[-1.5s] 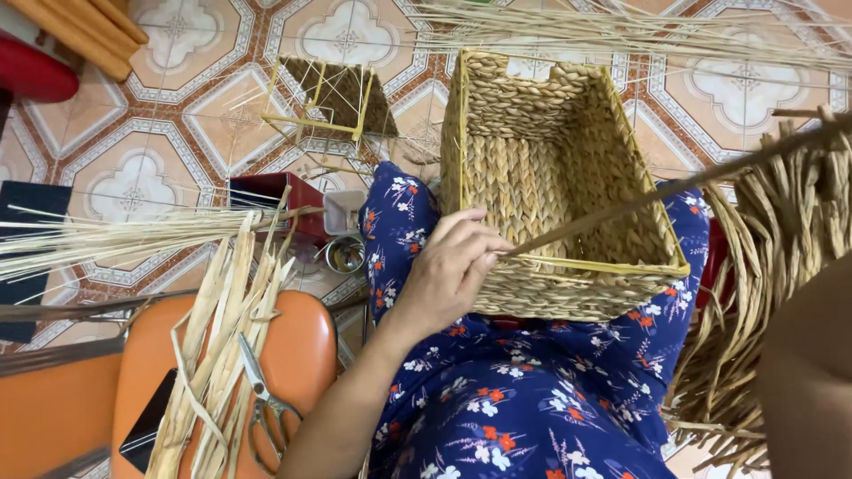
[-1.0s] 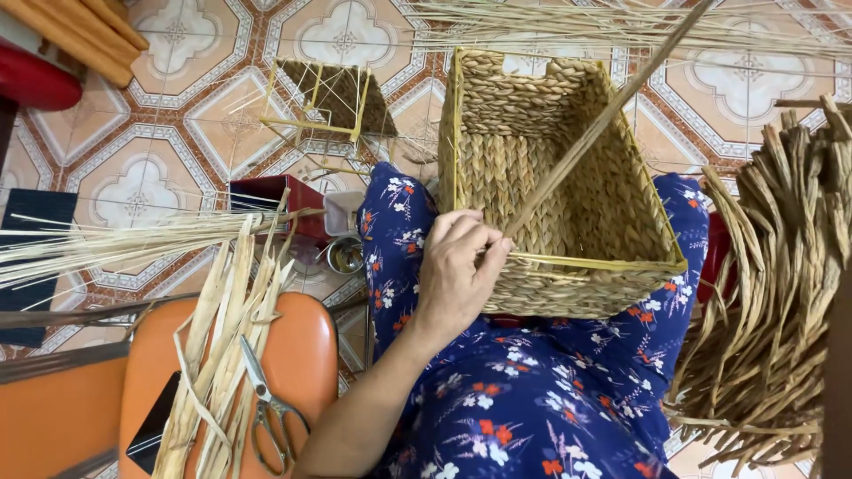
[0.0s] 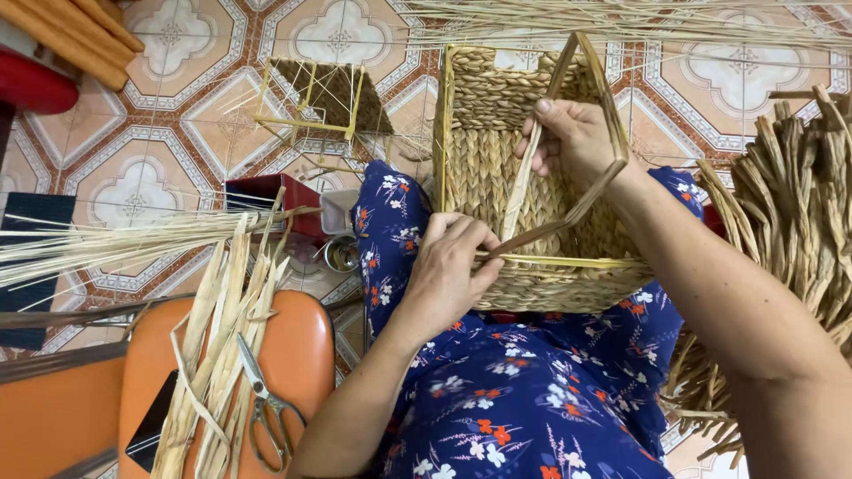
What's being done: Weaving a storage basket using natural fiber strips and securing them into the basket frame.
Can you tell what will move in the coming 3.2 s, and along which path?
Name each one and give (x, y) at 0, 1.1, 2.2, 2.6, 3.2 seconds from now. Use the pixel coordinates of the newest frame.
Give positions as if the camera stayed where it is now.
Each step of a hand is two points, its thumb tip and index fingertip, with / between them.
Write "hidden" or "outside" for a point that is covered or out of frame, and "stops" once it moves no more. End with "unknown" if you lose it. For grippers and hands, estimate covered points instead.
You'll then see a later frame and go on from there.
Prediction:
long dried fiber strip: (602, 100) (587, 87) (582, 65) (502, 124) (515, 169)
left hand: (500, 263)/(489, 250) (499, 263)/(490, 250) (491, 264)/(485, 243) (493, 250)/(486, 244) (490, 242)/(479, 243)
right hand: (541, 102)/(530, 131) (509, 208)/(501, 208) (504, 237)/(494, 225) (518, 236)/(518, 253) (547, 352)/(553, 350)

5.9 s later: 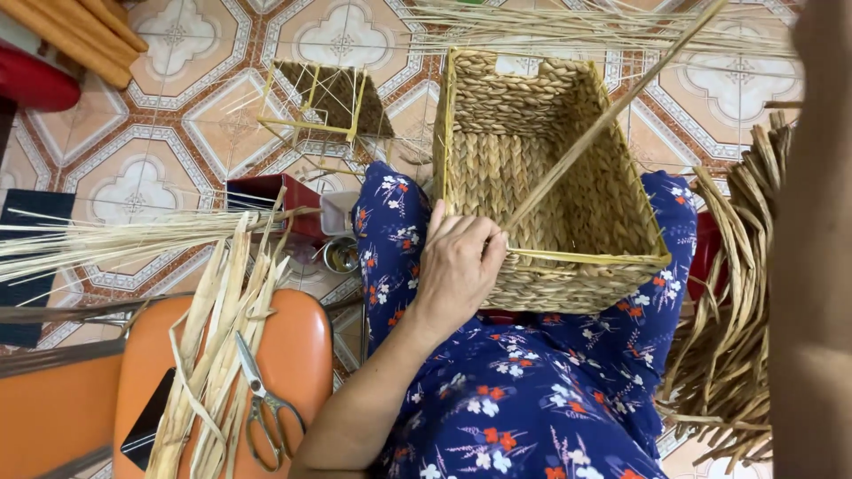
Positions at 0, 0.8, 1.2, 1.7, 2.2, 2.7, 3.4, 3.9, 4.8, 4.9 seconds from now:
long dried fiber strip: (612, 113) (559, 133) (565, 131) (570, 131) (574, 129) (541, 137) (524, 209) (570, 362) (627, 168) (631, 155)
left hand: (505, 234)/(492, 242) (497, 256)/(489, 244) (495, 262)/(486, 248) (493, 262)/(483, 245) (493, 262)/(481, 244) (499, 268)/(494, 244) (496, 241)/(482, 238) (499, 240)/(483, 245) (499, 255)/(509, 251) (498, 251)/(510, 248)
right hand: (783, 39)/(755, 67) (565, 118)/(554, 123) (535, 164)/(530, 160) (525, 162)/(523, 157) (519, 170)/(516, 164) (500, 197)/(498, 196) (562, 344)/(578, 340) (539, 341)/(516, 319) unknown

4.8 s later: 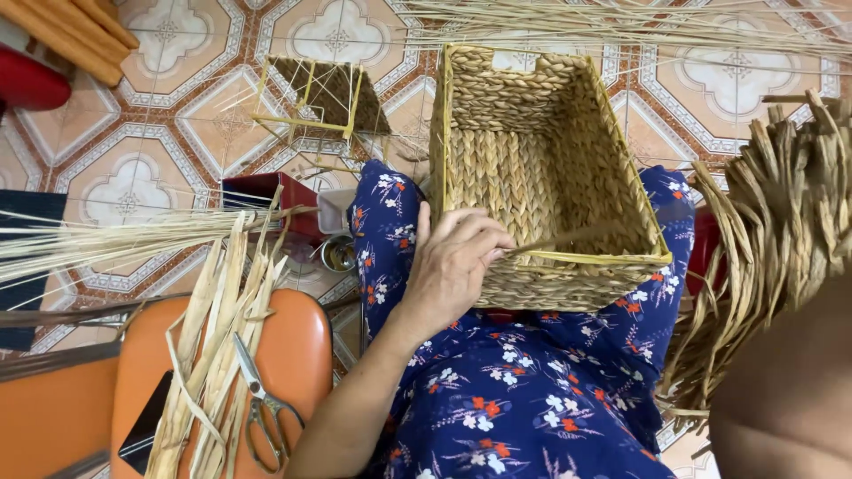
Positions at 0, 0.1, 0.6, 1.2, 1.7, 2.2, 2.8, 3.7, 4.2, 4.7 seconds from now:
long dried fiber strip: (624, 165) (628, 151) (651, 141) (599, 178) (588, 188) (570, 261) (552, 317) hidden hidden (628, 367)
left hand: (496, 254)/(506, 250) (495, 250)/(507, 247) (511, 241)/(496, 247) (496, 252)/(507, 248) (500, 252)/(516, 245) (519, 261)/(509, 249) (516, 258)/(513, 241) (511, 234)/(518, 235) (497, 244)/(522, 240) (511, 234)/(524, 230)

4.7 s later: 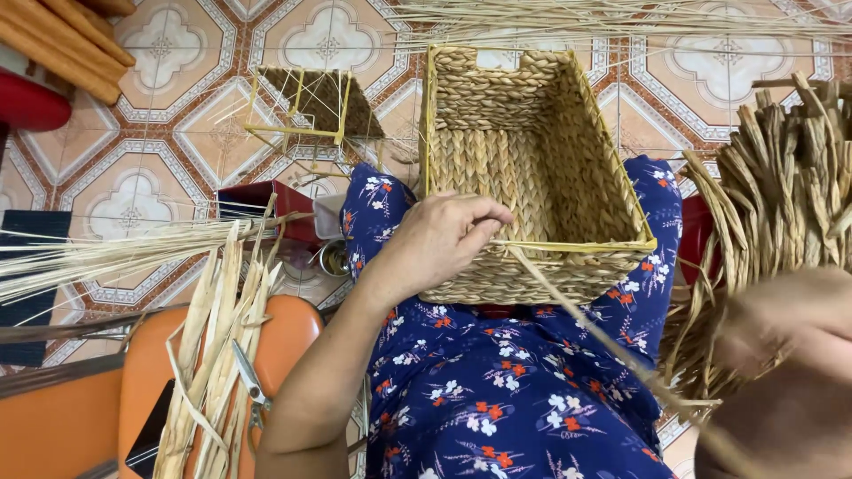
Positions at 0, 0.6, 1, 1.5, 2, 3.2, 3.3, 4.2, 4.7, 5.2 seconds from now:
long dried fiber strip: (612, 346) (590, 370) (654, 400) (669, 350) (557, 306) (635, 97) (587, 103) (599, 123) (575, 93) (557, 89)
left hand: (493, 220)/(507, 216) (501, 224)/(506, 224) (514, 226)/(507, 226) (514, 218)/(502, 220) (519, 227)/(496, 225) (504, 212)/(504, 217) (502, 215)/(494, 217) (484, 255)/(476, 241) (473, 261)/(467, 250) (475, 266)/(463, 239)
right hand: (744, 307)/(714, 305) (541, 288)/(538, 300) (535, 276)/(535, 287) (567, 213)/(565, 201) (534, 153)/(539, 137) unknown

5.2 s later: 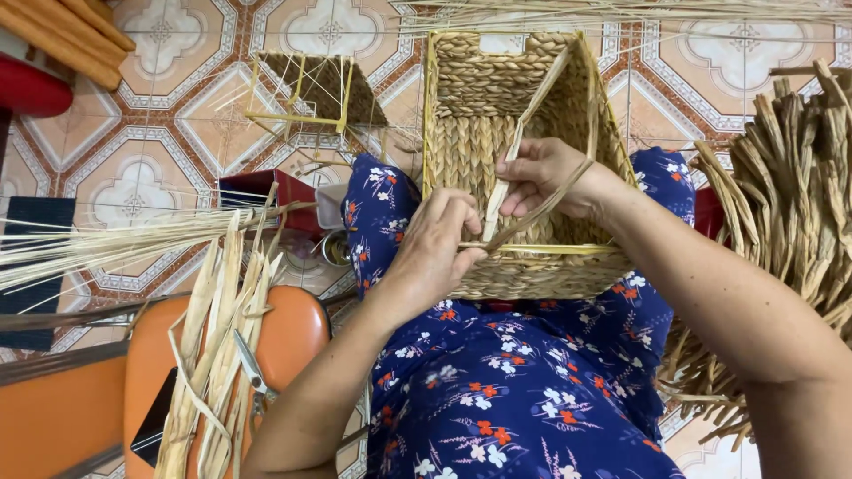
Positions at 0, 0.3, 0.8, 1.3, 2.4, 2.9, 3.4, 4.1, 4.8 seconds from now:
long dried fiber strip: (572, 73) (566, 71) (554, 103) (529, 187) (673, 334) (623, 291) (600, 144) (583, 171) (578, 266)
left hand: (484, 257)/(472, 229) (484, 257)/(471, 230) (476, 257)/(483, 224) (501, 223)/(494, 230) (493, 222)/(478, 220) (498, 241)/(500, 233) (519, 228)/(498, 234) (515, 222)/(506, 224) (502, 252)/(501, 238)
right hand: (501, 165)/(499, 168) (495, 171)/(493, 172) (489, 196)/(488, 204) (515, 251)/(519, 239) (573, 311)/(560, 297) (775, 346)/(733, 337) (645, 111)/(638, 129) (530, 270)/(547, 219) (568, 317)/(559, 306)

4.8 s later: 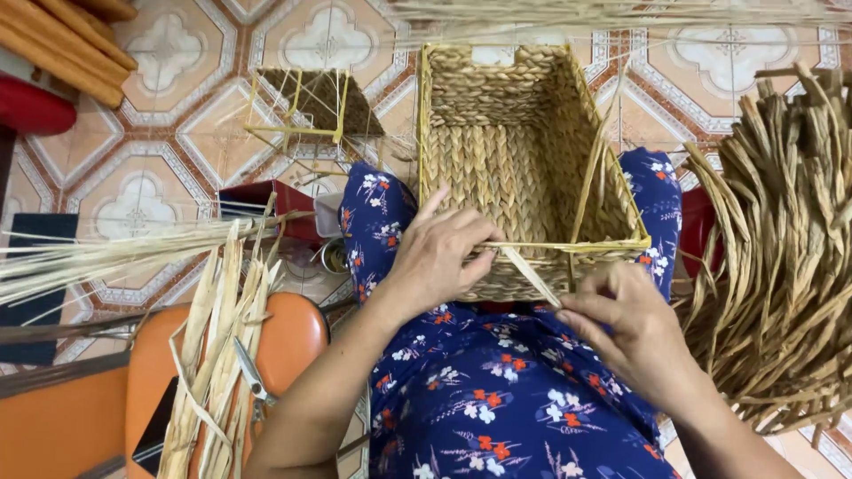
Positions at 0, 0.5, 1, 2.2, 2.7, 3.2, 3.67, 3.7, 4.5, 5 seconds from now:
long dried fiber strip: (566, 266) (613, 336) (632, 134) (583, 298) (648, 190) (612, 149) (614, 148) (615, 148) (592, 179) (580, 178)
left hand: (491, 255)/(490, 242) (489, 250)/(494, 236) (508, 265)/(521, 231) (499, 246)/(503, 240) (512, 253)/(514, 232) (526, 246)/(518, 238) (524, 251)/(513, 245) (524, 251)/(513, 245) (525, 252)/(516, 245) (520, 246)/(514, 245)
right hand: (558, 316)/(550, 306) (736, 426)/(720, 424) outside/(815, 72) (668, 370)/(653, 361) outside/(802, 159) (684, 197)/(654, 212) (656, 148)/(653, 124) (650, 145)/(645, 119) (635, 131)/(633, 126) (624, 133)/(622, 130)

